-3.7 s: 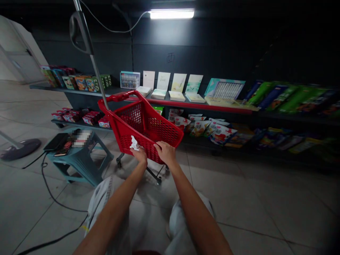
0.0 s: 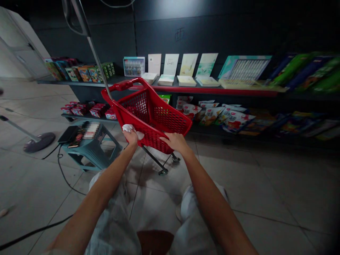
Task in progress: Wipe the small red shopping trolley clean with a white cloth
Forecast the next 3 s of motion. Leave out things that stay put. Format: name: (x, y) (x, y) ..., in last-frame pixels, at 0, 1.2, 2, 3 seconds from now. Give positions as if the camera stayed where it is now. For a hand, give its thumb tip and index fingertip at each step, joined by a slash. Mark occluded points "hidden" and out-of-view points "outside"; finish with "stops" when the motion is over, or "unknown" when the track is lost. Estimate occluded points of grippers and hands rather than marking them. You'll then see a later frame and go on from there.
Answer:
small red shopping trolley: (148, 119) (165, 120) stops
white cloth: hidden hidden (170, 140) (148, 129)
right hand: (161, 138)/(165, 138) (180, 140)/(189, 142) (180, 137)/(188, 139) (179, 137)/(187, 139)

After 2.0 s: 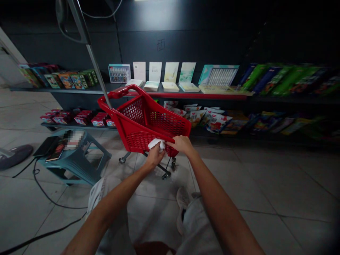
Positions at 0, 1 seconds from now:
white cloth: (156, 145) (134, 135)
left hand: (163, 150)/(162, 143) (139, 135)/(136, 136)

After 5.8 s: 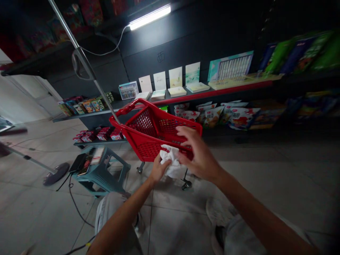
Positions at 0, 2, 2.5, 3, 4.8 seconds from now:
small red shopping trolley: (158, 133) (155, 132) (154, 133) (155, 134) (146, 144)
white cloth: (172, 160) (181, 140) (180, 141) (173, 145) (161, 162)

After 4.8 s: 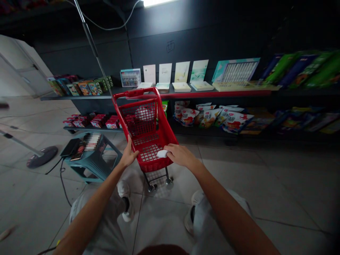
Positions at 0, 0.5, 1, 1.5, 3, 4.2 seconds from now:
small red shopping trolley: (148, 135) (150, 133) (154, 134) (162, 136) (166, 138) (166, 138)
white cloth: (163, 154) (171, 135) (168, 136) (175, 135) (178, 137) (177, 138)
left hand: (140, 150)/(130, 134) (138, 152)/(131, 137) (136, 156)/(134, 138) (142, 157)/(141, 140) (84, 161)/(76, 157) (84, 159)/(75, 154)
right hand: (167, 153)/(164, 154) (178, 139)/(172, 128) (172, 140)/(166, 132) (180, 138)/(175, 129) (181, 140)/(176, 133) (180, 140)/(175, 133)

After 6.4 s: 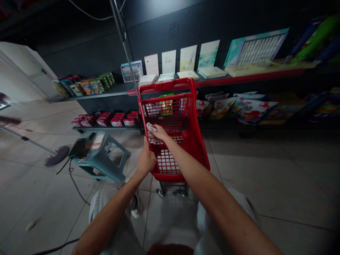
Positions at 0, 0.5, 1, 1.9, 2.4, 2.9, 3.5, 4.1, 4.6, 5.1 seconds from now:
small red shopping trolley: (173, 136) (171, 135) (169, 131) (167, 129) (166, 131) (167, 130) (174, 138) (176, 147) (176, 153) (175, 156)
white cloth: (152, 132) (157, 159) (154, 157) (148, 129) (150, 136) (153, 145) (156, 132) (154, 157) (156, 105) (156, 142)
left hand: (154, 151)/(145, 136) (152, 149)/(144, 135) (150, 146)/(143, 131) (144, 144)/(140, 131) (142, 143)/(140, 132) (148, 136)/(146, 125) (154, 138)/(157, 124) (148, 132)/(140, 118) (146, 133)/(140, 120) (146, 134)/(140, 121)
right hand: (151, 133)/(149, 130) (153, 158)/(151, 155) (152, 156)/(152, 155) (148, 128)/(148, 123) unknown

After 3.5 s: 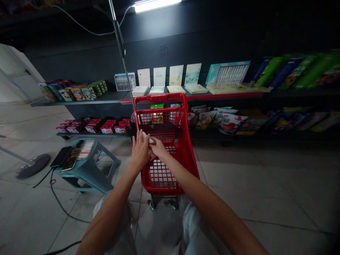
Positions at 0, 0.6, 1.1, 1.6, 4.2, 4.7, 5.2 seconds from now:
small red shopping trolley: (165, 147) (166, 156) (166, 162) (165, 164) (166, 160) (166, 157) (166, 154)
white cloth: (148, 142) (145, 166) (148, 116) (148, 151) hidden hidden (181, 199)
left hand: (146, 147)/(149, 134) (140, 141)/(133, 127) (139, 143)/(132, 129) (138, 144)/(132, 130) (140, 144)/(133, 131) (140, 142)/(134, 130) (141, 140)/(134, 129)
right hand: (148, 145)/(145, 139) (148, 168)/(143, 167) (152, 128)/(148, 116) (149, 152)/(146, 150) unknown

